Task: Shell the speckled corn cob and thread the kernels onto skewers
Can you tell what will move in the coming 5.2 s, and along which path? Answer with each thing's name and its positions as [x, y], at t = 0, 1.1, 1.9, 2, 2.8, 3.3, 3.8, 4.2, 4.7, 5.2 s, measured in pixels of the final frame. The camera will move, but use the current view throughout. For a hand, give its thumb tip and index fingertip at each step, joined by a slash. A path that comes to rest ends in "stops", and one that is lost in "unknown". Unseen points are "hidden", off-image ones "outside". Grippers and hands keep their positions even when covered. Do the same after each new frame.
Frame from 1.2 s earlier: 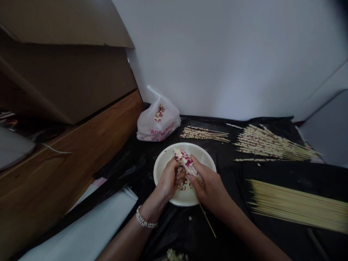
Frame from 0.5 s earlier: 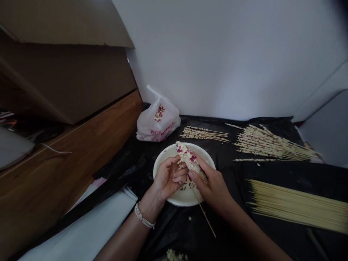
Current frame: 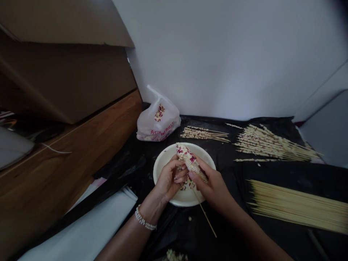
left hand: [186, 163]/[182, 159] [185, 160]/[182, 162] [183, 157]/[182, 162] [183, 157]/[182, 162] [182, 159]/[181, 163] [184, 160]/[184, 161] [183, 159]/[182, 164] [185, 165]/[182, 162] [182, 158]/[181, 164] [184, 162]/[181, 162]

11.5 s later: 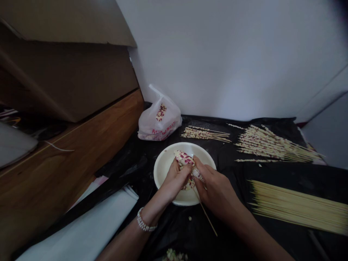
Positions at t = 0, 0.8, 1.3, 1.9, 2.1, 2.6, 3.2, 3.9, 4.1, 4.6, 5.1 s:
left hand: [193, 162]/[190, 161] [194, 165]/[190, 161] [192, 159]/[189, 162] [189, 159]/[188, 162] [191, 157]/[189, 162] [189, 156]/[188, 168] [191, 159]/[189, 172] [197, 163]/[192, 167] [196, 164]/[191, 169] [194, 159]/[191, 167] [193, 160]/[190, 165]

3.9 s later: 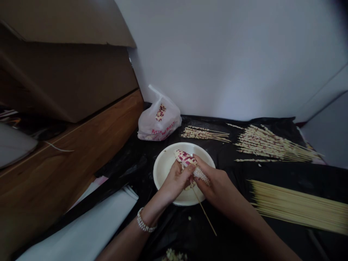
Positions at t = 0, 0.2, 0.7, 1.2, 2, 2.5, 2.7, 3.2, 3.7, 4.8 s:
speckled corn cob: [191, 165] [192, 165] [191, 165] [192, 164] [195, 163] [194, 162] [195, 158] [191, 165] [194, 170] [201, 176]
left hand: [197, 163]/[191, 167] [196, 163]/[191, 169] [193, 159]/[191, 167] [192, 160]/[189, 165] [187, 161]/[187, 166] [183, 155]/[181, 146] [188, 158]/[188, 153] [187, 163]/[187, 174] unknown
right hand: [198, 177]/[191, 155] [198, 176]/[192, 154] [198, 178]/[193, 155] [198, 177]/[190, 154] [199, 174]/[193, 151] [201, 173]/[196, 152] [200, 173]/[195, 153] [200, 177]/[190, 157] [201, 182]/[194, 162] [209, 189]/[201, 168]

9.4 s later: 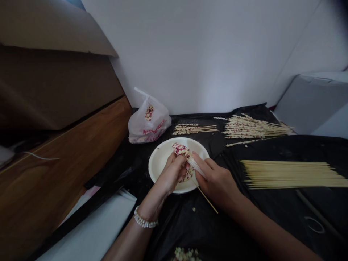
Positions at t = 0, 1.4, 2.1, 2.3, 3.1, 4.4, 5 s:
left hand: [189, 159]/[186, 163] [192, 154]/[186, 159] [191, 155]/[187, 163] [190, 164]/[186, 160] [188, 164]/[184, 160] [183, 154]/[185, 164] [186, 159]/[183, 161]

